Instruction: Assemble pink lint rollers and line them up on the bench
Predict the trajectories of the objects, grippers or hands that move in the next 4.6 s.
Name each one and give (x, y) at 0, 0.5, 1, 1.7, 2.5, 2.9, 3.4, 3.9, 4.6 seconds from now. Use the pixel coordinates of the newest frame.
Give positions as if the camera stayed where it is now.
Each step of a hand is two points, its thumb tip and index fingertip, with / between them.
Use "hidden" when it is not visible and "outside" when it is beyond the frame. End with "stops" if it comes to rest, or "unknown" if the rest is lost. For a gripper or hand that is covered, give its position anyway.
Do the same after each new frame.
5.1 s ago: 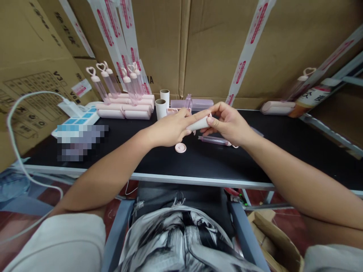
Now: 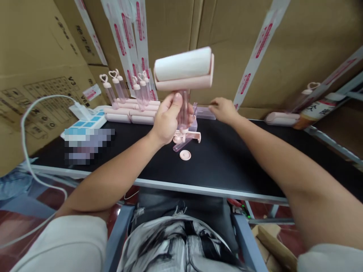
white adhesive roll: (183, 64) (213, 100) (215, 112) (215, 114) (212, 109) hidden hidden hidden hidden
pink roller frame: (184, 83) (205, 110) (208, 120) (208, 122) (210, 112) (259, 102) (255, 117) (259, 118) (259, 118)
translucent purple handle: (184, 110) (193, 123) (199, 130) (200, 131) (200, 136) (292, 80) (272, 101) stops
translucent purple cover: (205, 113) (226, 92) (228, 100) (219, 111) (217, 106) (254, 105) hidden hidden hidden
left hand: (182, 86)/(187, 97) (198, 110)/(194, 125) (200, 120)/(194, 132) (200, 122)/(195, 136) (205, 127)/(206, 133) (202, 110)/(203, 113) (178, 82)/(182, 96) (169, 91)/(168, 96) (176, 135)/(179, 134)
right hand: (209, 107)/(209, 105) (224, 98)/(226, 101) (229, 104)/(221, 102) (219, 115)/(211, 107) (207, 129)/(198, 124) (267, 97)/(273, 92) (259, 111)/(262, 111) (219, 116)/(215, 116) (184, 143)/(179, 141)

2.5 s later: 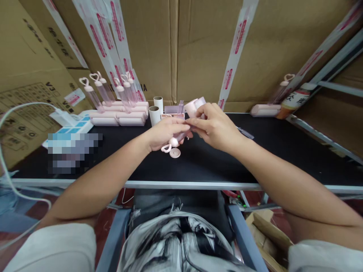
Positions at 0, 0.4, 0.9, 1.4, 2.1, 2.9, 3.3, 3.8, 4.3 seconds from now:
pink roller frame: (191, 110) (242, 96) (241, 111) stops
translucent purple handle: (181, 134) (268, 74) (254, 95) (251, 95) stops
translucent purple cover: (200, 104) (238, 100) hidden hidden hidden hidden hidden hidden hidden
translucent purple handle: (170, 144) (170, 144) (170, 144) (170, 144) (164, 145) (185, 116) (187, 122) (186, 124) (186, 129)
pink heart-loop cap: (168, 138) (168, 138) (168, 138) (168, 138) (167, 132) (167, 113) (172, 118) (174, 121) (175, 124)
left hand: (191, 125)/(192, 130) (185, 108)/(187, 111) (158, 83)/(165, 96) (152, 92)/(153, 97) (166, 135)/(169, 134) (177, 108)/(164, 115) (180, 116)/(171, 115) (185, 119)/(173, 129) (187, 128)/(179, 132)
right hand: (193, 126)/(184, 123) (249, 91)/(254, 86) (244, 105)/(247, 104) (206, 113)/(202, 113) (173, 142)/(169, 140) (192, 122)/(186, 113) (188, 126)/(184, 116) (187, 130)/(184, 121) (183, 133)/(186, 136)

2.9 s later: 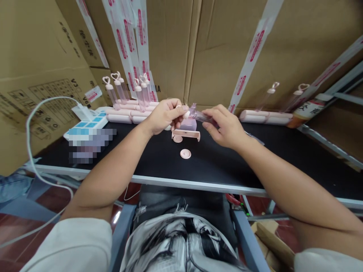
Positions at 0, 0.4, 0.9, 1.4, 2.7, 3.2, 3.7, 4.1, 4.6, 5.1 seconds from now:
translucent purple handle: (201, 117) (203, 123) (201, 125) (203, 130) (196, 161) (197, 162) (198, 161) (198, 161) (198, 161) (204, 166)
pink heart-loop cap: (185, 113) (190, 118) (192, 121) (192, 125) (180, 163) (182, 162) (183, 162) (183, 162) (184, 162) (183, 170)
white adhesive roll: (169, 113) (169, 113) (169, 113) (169, 113) (184, 129) (188, 140) (188, 141) (187, 139) (184, 136) (193, 125)
left hand: (195, 109)/(180, 115) (198, 117)/(186, 115) (202, 120)/(186, 129) (202, 129)/(191, 132) (183, 123)/(179, 122) (189, 137)/(184, 136) (188, 141)/(183, 138) (186, 142)/(180, 139) (184, 137)/(178, 136) (192, 118)/(182, 120)
right hand: (206, 124)/(200, 115) (202, 127)/(197, 117) (199, 131)/(197, 122) (197, 134)/(198, 136) (191, 159)/(188, 157) (192, 158)/(195, 158) (192, 158)/(196, 157) (191, 158)/(194, 156) (191, 159)/(195, 156) (194, 145)/(191, 116)

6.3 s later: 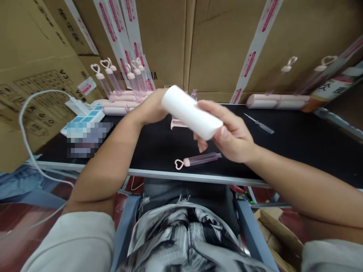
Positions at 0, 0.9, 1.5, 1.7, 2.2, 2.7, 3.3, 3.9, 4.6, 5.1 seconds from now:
translucent purple handle: (204, 159) (204, 159) (204, 159) (204, 159) (204, 159) (204, 159) (204, 159) (201, 155) (219, 96) (197, 114)
pink heart-loop cap: (181, 164) (181, 164) (181, 164) (181, 164) (181, 164) (181, 164) (181, 164) (184, 162) (227, 130) (227, 135)
white adhesive roll: (192, 113) (195, 102) (191, 98) (198, 93) (219, 99) (218, 110) (223, 103) stops
round pink end cap: hidden (182, 84) (188, 79) (193, 82) (229, 82) (222, 99) stops
pink roller frame: (180, 124) (180, 124) (180, 124) (180, 124) (180, 124) (180, 124) (180, 124) (192, 124) (189, 118) (186, 95)
left hand: (182, 110)/(179, 105) (183, 83)/(189, 85) (189, 91)/(193, 78) (191, 96)/(197, 83) (193, 116)/(203, 113) (166, 97)/(172, 94) (185, 122)/(187, 121) (180, 117)/(182, 115) (187, 120)/(183, 120) (188, 107)/(188, 107)
right hand: (215, 133)/(190, 107) (198, 125)/(191, 101) (195, 126)/(194, 94) (200, 115)/(208, 83) (220, 95)/(222, 81) (216, 111)/(219, 96) (216, 99)/(217, 86) (202, 160)/(197, 156) (223, 109)/(226, 101) (198, 125)/(196, 116)

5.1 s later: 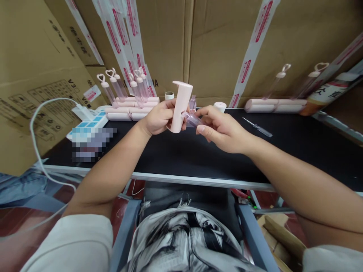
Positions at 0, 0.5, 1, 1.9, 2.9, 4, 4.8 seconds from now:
translucent purple handle: (195, 120) (196, 120) (195, 123) (196, 125) (195, 124) (176, 118) (177, 124)
pink heart-loop cap: (222, 140) (222, 144) (226, 146) hidden hidden (172, 133) hidden
white adhesive roll: (220, 108) (220, 108) (220, 108) (220, 108) (220, 108) (215, 115) (203, 120)
round pink end cap: (220, 104) (220, 104) (220, 104) (220, 104) (220, 104) hidden (207, 104)
pink roller frame: (180, 107) (182, 105) (182, 109) (186, 118) (187, 116) (183, 96) (182, 128)
left hand: (187, 113)/(187, 113) (184, 109)/(187, 109) (187, 107)/(190, 113) (193, 112)/(194, 119) (196, 109)/(192, 118) (191, 99)/(189, 110) (199, 128)/(182, 136)
right hand: (196, 130)/(194, 122) (195, 123)/(193, 126) (194, 126)/(189, 126) (191, 127)/(198, 136) (190, 125)/(199, 134) (212, 107)/(215, 107) (202, 119)/(202, 107)

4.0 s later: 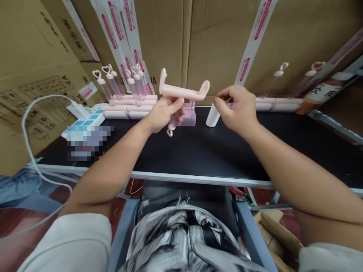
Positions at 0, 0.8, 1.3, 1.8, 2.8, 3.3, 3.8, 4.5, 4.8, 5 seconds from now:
translucent purple handle: (175, 116) (176, 122) (177, 119) hidden hidden hidden (179, 136) (162, 122) (164, 127) (164, 128)
pink heart-loop cap: (171, 131) hidden hidden hidden hidden hidden (165, 151) (149, 137) stops
white adhesive roll: (214, 113) (202, 118) (201, 119) (203, 118) (207, 117) (210, 113) (199, 113) (186, 94) (190, 107) (190, 107)
round pink end cap: hidden (205, 102) (203, 103) (203, 108) (202, 118) (204, 113) hidden hidden hidden hidden
pink roller frame: (183, 91) (187, 124) (187, 122) (193, 115) (190, 113) (192, 111) (192, 123) (180, 109) (183, 119) (183, 119)
translucent purple cover: (189, 119) hidden hidden hidden hidden hidden hidden (184, 122) (204, 102) (204, 97)
left hand: (190, 97)/(188, 108) (198, 126)/(180, 134) (198, 124)/(184, 133) (201, 124)/(198, 111) (208, 127)/(188, 115) (209, 124)/(191, 115) (201, 115)/(195, 93) (174, 85)/(176, 79) (184, 100)/(181, 88) (184, 102)/(180, 86)
right hand: (211, 105)/(214, 105) (201, 117)/(201, 105) (198, 121)/(199, 102) unknown

